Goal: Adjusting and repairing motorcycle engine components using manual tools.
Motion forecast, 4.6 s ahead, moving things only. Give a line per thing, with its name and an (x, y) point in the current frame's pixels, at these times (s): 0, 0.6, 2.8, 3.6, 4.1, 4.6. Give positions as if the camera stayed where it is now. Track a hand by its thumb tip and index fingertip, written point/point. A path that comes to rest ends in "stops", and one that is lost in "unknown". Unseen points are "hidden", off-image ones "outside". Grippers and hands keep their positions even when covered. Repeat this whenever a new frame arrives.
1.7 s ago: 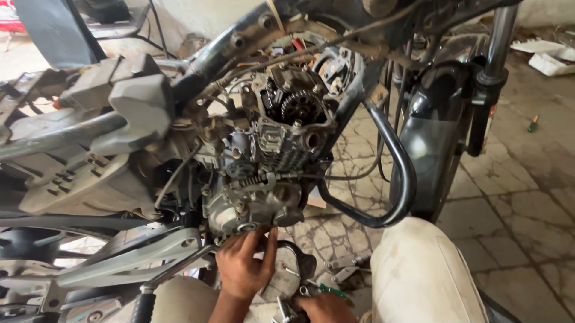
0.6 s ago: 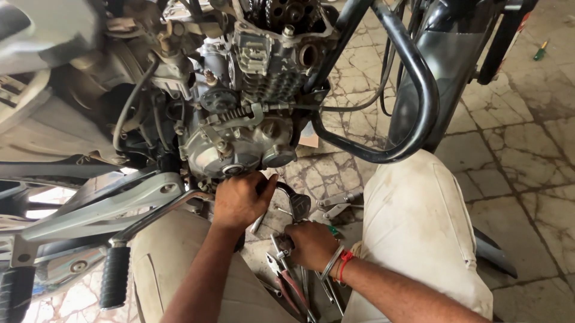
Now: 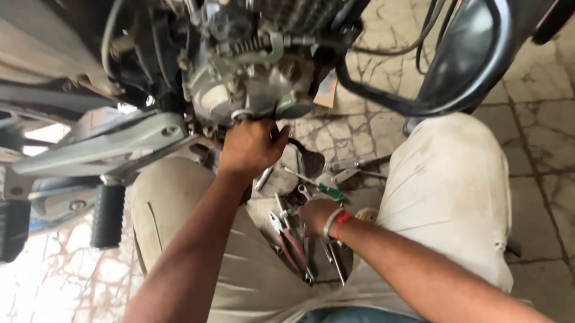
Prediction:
green-handled screwdriver: (316, 185) (316, 185) (333, 197) (348, 166) (360, 143) (310, 30)
left hand: (288, 131)/(275, 136) (283, 130)/(270, 137) (312, 194)/(298, 192) unknown
right hand: (302, 231)/(308, 219) (283, 240)/(293, 228) (374, 209)/(369, 203) unknown

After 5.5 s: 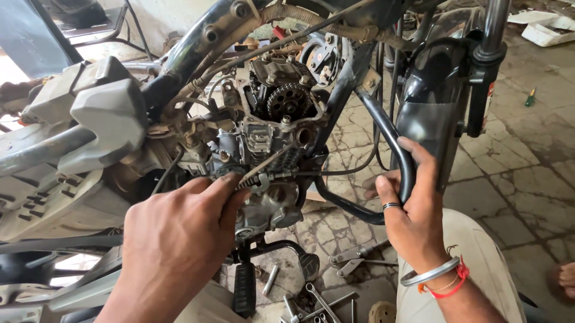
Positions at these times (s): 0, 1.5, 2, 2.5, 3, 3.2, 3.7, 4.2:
green-handled screwdriver: (247, 177) (292, 296) (269, 297) stops
silver locking pliers: hidden (511, 293) (356, 243) (359, 192) (365, 173) (375, 178) stops
left hand: (241, 195)/(231, 189) (345, 313)/(346, 301) (340, 193)/(361, 207) (330, 152)/(348, 161) (325, 134)/(343, 141) (326, 140)/(347, 142) (325, 144)/(345, 146) (323, 145)/(344, 155)
right hand: (380, 180)/(400, 143) (532, 253)/(542, 249) (393, 281)/(396, 231) (414, 250)/(402, 157) (410, 208)/(388, 155) (415, 212)/(415, 164) (438, 239)/(471, 205) (445, 243)/(467, 233)

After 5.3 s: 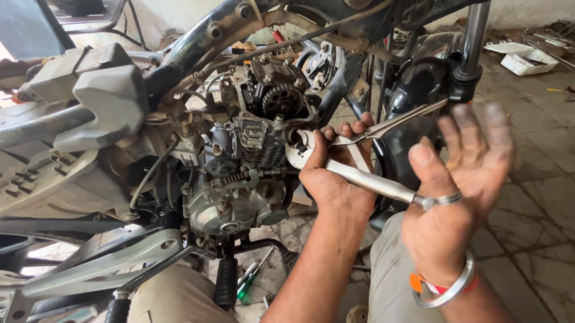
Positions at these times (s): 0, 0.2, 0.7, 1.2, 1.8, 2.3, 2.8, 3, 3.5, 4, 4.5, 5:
left hand: (315, 132)/(331, 139) (313, 128)/(328, 135) (316, 124)/(332, 129) (313, 127)/(326, 131) (318, 130)/(332, 131) (318, 132)/(336, 134) (321, 137)/(338, 143) (322, 139)/(337, 145) (322, 134)/(337, 139) (319, 128)/(336, 132) (316, 125)/(330, 132) (315, 125)/(328, 128)
right hand: (412, 160)/(478, 110) (417, 142)/(467, 83) (407, 141)/(434, 75) (446, 115)/(453, 112) (397, 206)/(442, 174) (405, 204)/(493, 181) (425, 200)/(436, 209) (434, 196)/(440, 222) (427, 201)/(440, 204) (404, 148)/(441, 93) (395, 153)/(424, 102) (452, 145)/(441, 120)

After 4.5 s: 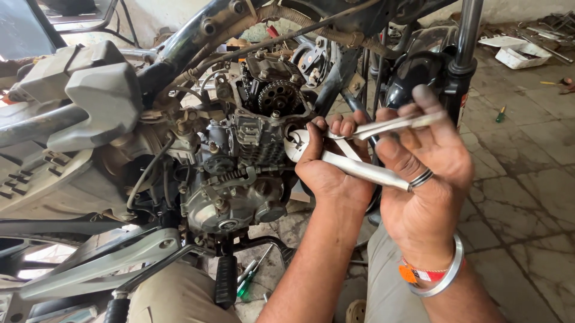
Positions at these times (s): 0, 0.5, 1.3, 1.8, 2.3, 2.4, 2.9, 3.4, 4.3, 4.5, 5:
silver locking pliers: (351, 154) (354, 157) (371, 158) (363, 157) stops
left hand: (307, 121)/(322, 128) (307, 122)/(320, 124) (363, 198)/(382, 99) (370, 160)/(361, 136) (363, 162)/(357, 144) (363, 163)/(358, 144) (363, 165)/(353, 145) (361, 167)/(357, 148) (369, 171)/(368, 141) (365, 168)/(359, 150) (364, 169)/(360, 149)
right hand: (386, 147)/(414, 95) (442, 137)/(431, 113) (443, 127)/(434, 124) (457, 135)/(432, 130) (470, 181)/(459, 172) (451, 182)/(442, 181) (404, 181)/(424, 179) (417, 188)/(423, 172) (465, 143)/(406, 152) (456, 170)/(443, 146) (408, 184)/(437, 146)

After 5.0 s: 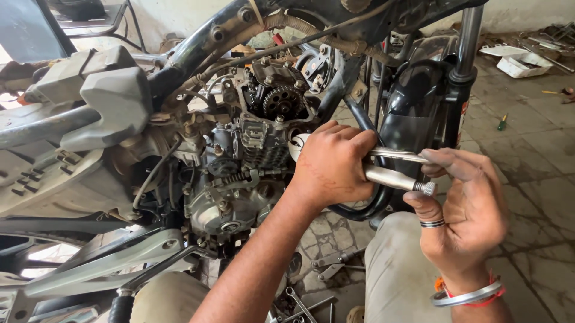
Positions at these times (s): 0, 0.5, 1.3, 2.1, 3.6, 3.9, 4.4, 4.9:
left hand: (366, 174)/(362, 154) (361, 175)/(359, 153) (361, 175)/(360, 153) (373, 170)/(371, 144) (315, 137)/(343, 135) (308, 138)/(323, 134) (308, 144)/(321, 138) (309, 128)/(317, 145)
right hand: (409, 188)/(437, 152) (414, 198)/(458, 174) (401, 186)/(419, 199) (462, 142)/(414, 165) (353, 181)/(365, 181) (353, 184)/(364, 185) (358, 183)/(366, 186) (352, 202)/(367, 194)

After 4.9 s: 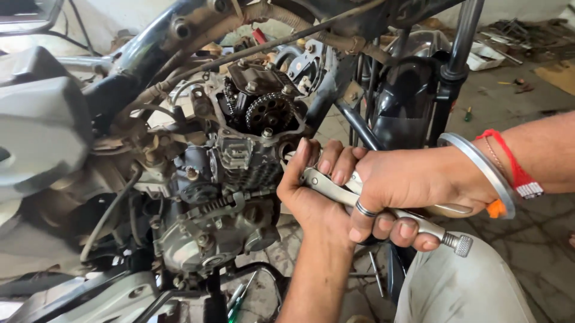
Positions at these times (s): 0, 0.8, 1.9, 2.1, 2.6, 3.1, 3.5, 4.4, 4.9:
silver locking pliers: (365, 196) (360, 190) (362, 188) (363, 187) (367, 181) (375, 193) (375, 198) (408, 313) (317, 313)
left hand: (301, 143)/(311, 163) (315, 228)/(347, 142) (356, 171)/(350, 160) (356, 171)/(351, 157) (356, 172)/(362, 152) (376, 188)/(386, 168) (394, 195)/(388, 178) outside outside
right hand: (360, 236)/(377, 224) (366, 220)/(380, 217) (370, 222)/(392, 204) (376, 222)/(391, 200) (362, 207)/(403, 217) (441, 177)/(419, 224) (416, 198)/(415, 223) outside/(424, 305) outside

